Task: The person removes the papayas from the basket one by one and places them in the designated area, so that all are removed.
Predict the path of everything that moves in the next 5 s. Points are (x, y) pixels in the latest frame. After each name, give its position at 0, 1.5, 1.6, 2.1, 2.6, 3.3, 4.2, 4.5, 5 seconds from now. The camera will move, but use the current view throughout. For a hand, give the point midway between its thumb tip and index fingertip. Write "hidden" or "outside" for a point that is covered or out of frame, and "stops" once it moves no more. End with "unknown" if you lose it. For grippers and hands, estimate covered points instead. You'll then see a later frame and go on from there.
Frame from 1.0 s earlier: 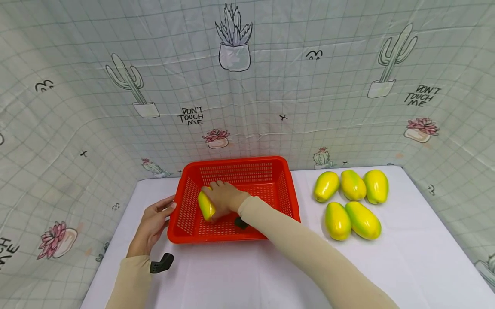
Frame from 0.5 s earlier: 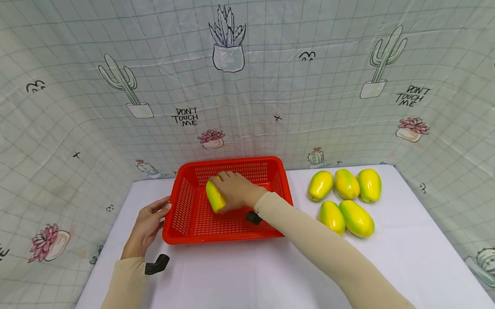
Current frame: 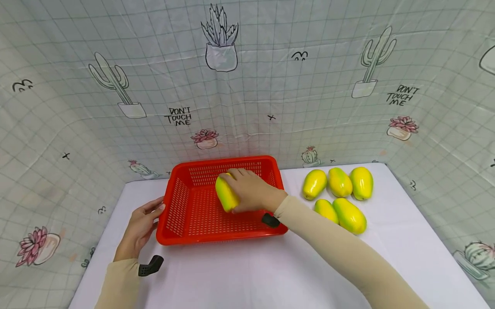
yellow-green papaya: (229, 192) (312, 183) (316, 184) (340, 186) (364, 191) (381, 204) (374, 216) stops
right hand: (228, 193) (312, 183) (316, 185) (339, 187) (362, 191) (378, 205) (371, 215) stops

